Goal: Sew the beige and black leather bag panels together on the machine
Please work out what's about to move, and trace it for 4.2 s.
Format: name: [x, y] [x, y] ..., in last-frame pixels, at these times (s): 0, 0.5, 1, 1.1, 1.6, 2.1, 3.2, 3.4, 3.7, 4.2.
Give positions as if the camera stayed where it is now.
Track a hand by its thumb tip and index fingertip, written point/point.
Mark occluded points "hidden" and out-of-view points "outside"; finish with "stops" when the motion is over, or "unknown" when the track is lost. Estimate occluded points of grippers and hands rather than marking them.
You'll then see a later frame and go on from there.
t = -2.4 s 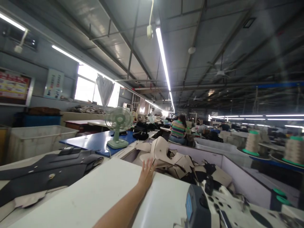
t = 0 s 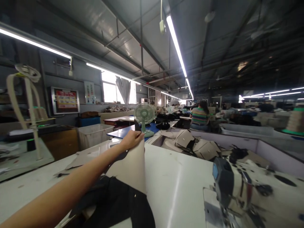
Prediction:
beige and black leather bag panel: [121, 187] [152, 180] [133, 191] [131, 192] [133, 208] outside outside outside [194, 227] outside
left hand: [145, 140]/[142, 139] [171, 161]/[165, 165] unknown

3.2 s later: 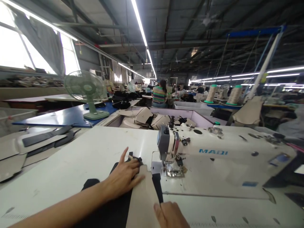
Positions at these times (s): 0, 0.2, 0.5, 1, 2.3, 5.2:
beige and black leather bag panel: [126, 199] [135, 199] [133, 191] [135, 193] [137, 191] [140, 178]
left hand: [144, 176]/[139, 181] [136, 164]/[146, 156] [144, 191]/[157, 186] [150, 184]/[161, 174] [151, 179]/[158, 171] [162, 180]/[166, 177]

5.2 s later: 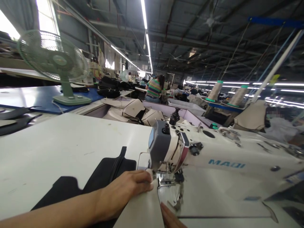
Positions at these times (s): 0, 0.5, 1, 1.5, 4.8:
beige and black leather bag panel: [116, 196] [118, 190] [115, 207] hidden [72, 206]
left hand: [150, 200]/[156, 195] [150, 200]/[158, 189] [142, 202]/[158, 187] unknown

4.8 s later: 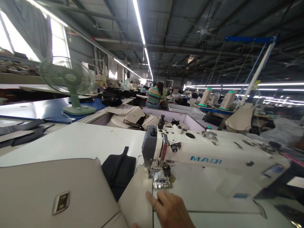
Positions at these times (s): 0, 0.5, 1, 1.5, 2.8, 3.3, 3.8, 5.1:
beige and black leather bag panel: [81, 196] [87, 183] [92, 172] [95, 162] [97, 157] [98, 156] [98, 156] [54, 171]
right hand: [151, 206]/[148, 197] [156, 200]/[148, 193] [156, 197]/[149, 190] [157, 193]/[152, 189] [151, 188]/[152, 197] [153, 185]/[152, 192] [157, 185]/[155, 193] [159, 180]/[158, 190]

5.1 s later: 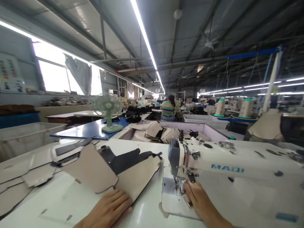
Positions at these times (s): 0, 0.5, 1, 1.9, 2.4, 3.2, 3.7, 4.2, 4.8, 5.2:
beige and black leather bag panel: [116, 171] [99, 191] [88, 153] [131, 191] [134, 192] [141, 189] [142, 191] [141, 190] [133, 199] [134, 199]
left hand: [125, 203]/[130, 202] [61, 158]/[67, 149] unknown
right hand: [185, 186]/[186, 197] [128, 211]/[126, 180] [124, 178]/[122, 178] [162, 216]/[160, 218] [165, 216]/[163, 219] [175, 212]/[170, 214] [177, 218]/[168, 210] [177, 213]/[169, 203] [180, 217]/[170, 210] [181, 219]/[171, 206]

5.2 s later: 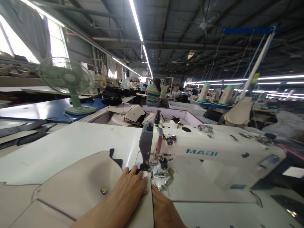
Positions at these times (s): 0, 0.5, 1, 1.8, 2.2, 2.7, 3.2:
beige and black leather bag panel: [90, 193] [95, 184] [93, 185] [95, 181] [92, 184] [66, 207] [74, 197]
left hand: [144, 186]/[146, 183] [137, 183]/[147, 179] [139, 179]/[147, 177] [139, 179]/[147, 180] [141, 181]/[144, 187] outside/[133, 212] outside/[131, 216]
right hand: [148, 204]/[138, 193] [149, 200]/[142, 188] [147, 200]/[140, 184] [146, 199]/[141, 183] [147, 199]/[137, 187] outside outside

